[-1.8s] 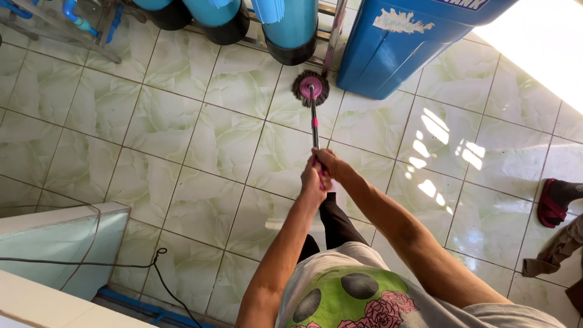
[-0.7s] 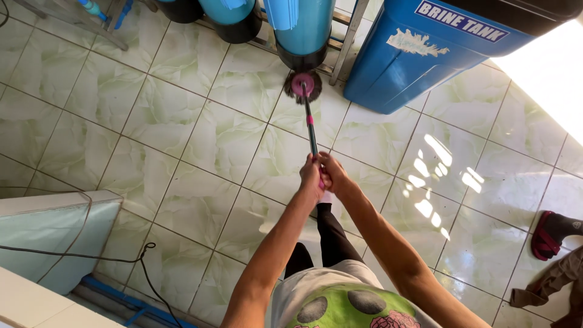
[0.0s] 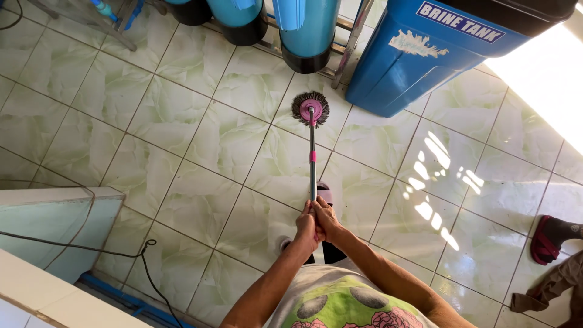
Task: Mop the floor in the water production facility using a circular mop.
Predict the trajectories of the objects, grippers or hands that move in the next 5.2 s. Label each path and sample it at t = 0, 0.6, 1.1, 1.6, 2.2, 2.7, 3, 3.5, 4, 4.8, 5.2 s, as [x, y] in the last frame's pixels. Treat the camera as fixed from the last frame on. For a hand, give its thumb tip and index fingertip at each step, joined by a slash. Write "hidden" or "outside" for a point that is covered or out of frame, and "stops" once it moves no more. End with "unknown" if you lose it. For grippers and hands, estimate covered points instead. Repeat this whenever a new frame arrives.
pink circular mop: [312, 156] [318, 102] [285, 169] [273, 127] [284, 103] [249, 62] [234, 42] [266, 101] [278, 112] [181, 66] [188, 79]
left hand: [312, 204]/[314, 197] [314, 144]/[318, 139] [298, 220]/[301, 211] [289, 161]/[291, 159] [313, 131]/[317, 141] [280, 98]/[284, 97] [257, 78]/[254, 70] [302, 128]/[301, 120] [320, 115]/[318, 122] [209, 78]/[220, 81] [228, 98]/[230, 101]
right hand: [314, 199]/[309, 197] [317, 138]/[315, 144] [301, 209]/[300, 207] [285, 156]/[281, 159] [316, 129]/[311, 134] [277, 89]/[273, 90] [256, 69]/[254, 71] [305, 122]/[302, 123] [318, 125]/[322, 131] [219, 83]/[222, 84] [224, 94]/[226, 105]

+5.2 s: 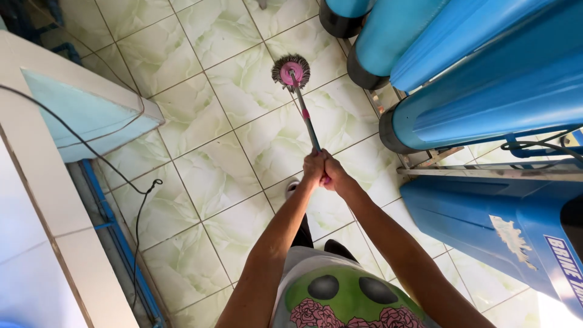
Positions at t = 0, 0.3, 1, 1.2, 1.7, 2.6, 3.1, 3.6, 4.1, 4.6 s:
pink circular mop: [305, 114] [324, 163] [339, 183] [326, 159] [290, 98] [245, 15] outside outside outside [245, 42]
left hand: [324, 153]/[322, 152] [349, 200]/[338, 190] [370, 206]/[371, 207] [354, 182]/[357, 179] [315, 119]/[318, 117] [270, 47]/[270, 40] [243, 9]/[243, 8] outside [221, 8]/[225, 17] [256, 78]/[258, 77]
right hand: [324, 149]/[319, 161] [349, 198]/[347, 208] [367, 208]/[362, 205] [353, 184]/[347, 179] [314, 121]/[310, 121] [266, 44]/[265, 43] [238, 1]/outside outside [225, 12]/[225, 9] [261, 83]/[257, 79]

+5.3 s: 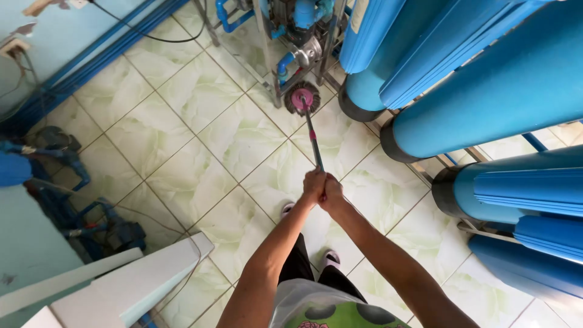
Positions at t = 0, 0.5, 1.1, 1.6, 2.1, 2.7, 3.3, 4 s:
pink circular mop: [312, 135] [318, 157] [325, 133] [314, 152] [311, 155] [306, 170] [307, 151] [307, 151]
left hand: [323, 173]/[322, 167] [321, 198]/[323, 202] [321, 172]/[321, 165] [304, 198]/[307, 201] [299, 205]/[298, 199] [290, 229]/[290, 220] [288, 209]/[285, 201] [291, 210]/[288, 202]
right hand: [327, 178]/[323, 172] [322, 207]/[321, 199] [323, 177]/[322, 170] [303, 211]/[305, 200] [303, 215]/[298, 213] [293, 218]/[296, 215] [291, 201]/[300, 195] [293, 202]/[300, 196]

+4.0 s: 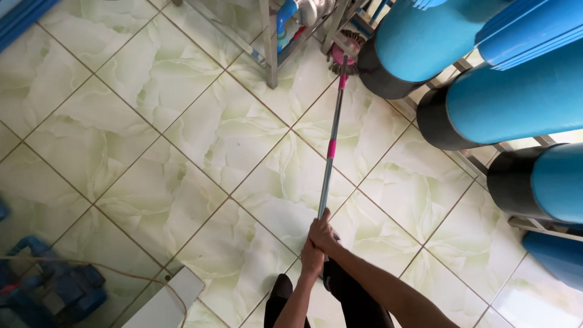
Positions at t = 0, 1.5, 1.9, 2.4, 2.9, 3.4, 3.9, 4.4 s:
pink circular mop: [332, 149] [337, 151] [336, 132] [334, 142] [335, 153] [338, 143] [349, 141] [348, 167]
left hand: [322, 241]/[314, 227] [327, 243]/[321, 231] [327, 216]/[320, 208] [326, 225]/[319, 217] [340, 245]/[330, 236] [344, 234]/[327, 219] [358, 226]/[343, 216] [351, 256]/[337, 238]
right hand: [314, 221]/[323, 211] [322, 222]/[329, 214] [319, 196]/[328, 190] [317, 212]/[323, 208] [327, 227]/[330, 225] [326, 211]/[338, 201] [340, 204]/[349, 194] [338, 228]/[346, 216]

